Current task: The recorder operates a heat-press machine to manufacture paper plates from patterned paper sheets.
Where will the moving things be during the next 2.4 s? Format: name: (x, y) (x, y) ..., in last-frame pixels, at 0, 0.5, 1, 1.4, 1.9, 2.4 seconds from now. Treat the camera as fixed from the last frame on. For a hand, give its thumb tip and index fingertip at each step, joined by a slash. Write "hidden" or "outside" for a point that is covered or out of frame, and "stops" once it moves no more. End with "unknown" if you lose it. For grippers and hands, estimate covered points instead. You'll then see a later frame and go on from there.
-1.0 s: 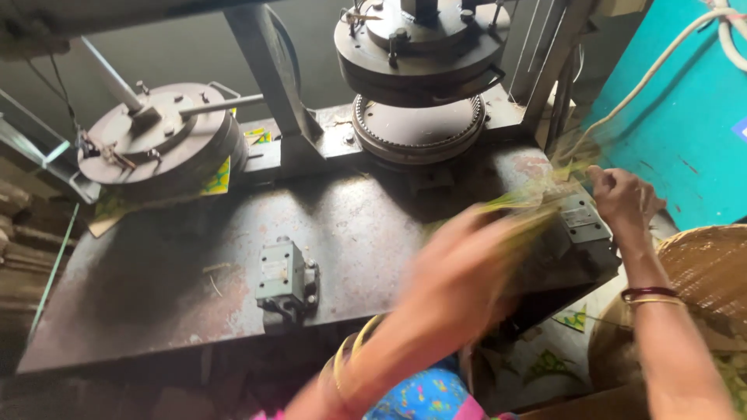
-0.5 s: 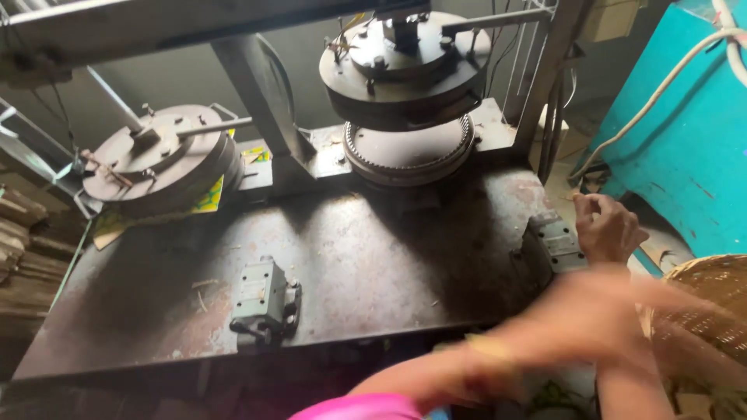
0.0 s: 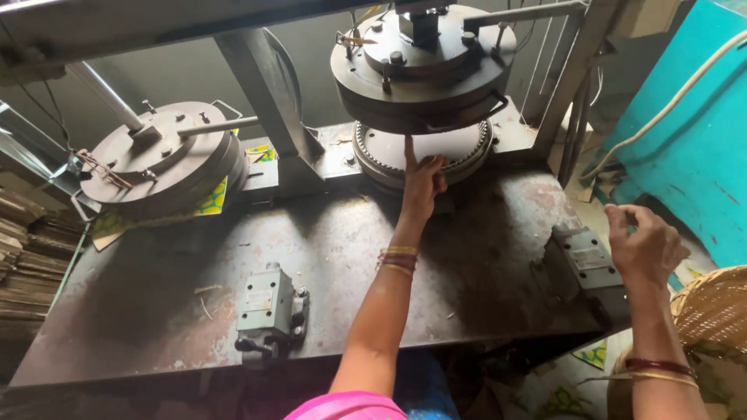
green and yellow leaf-patterned paper plate: hidden (436, 138) (429, 143) (517, 188) (518, 261) outside
left hand: (441, 159)/(410, 138) (432, 185)/(422, 175) (479, 167)/(466, 136) (472, 246)/(484, 231) (426, 335)/(441, 326) (508, 391)/(513, 382)
right hand: (612, 208)/(619, 217) (607, 209)/(618, 218) (607, 206)/(617, 216) (609, 211)/(620, 216) (701, 311)/(687, 299) outside

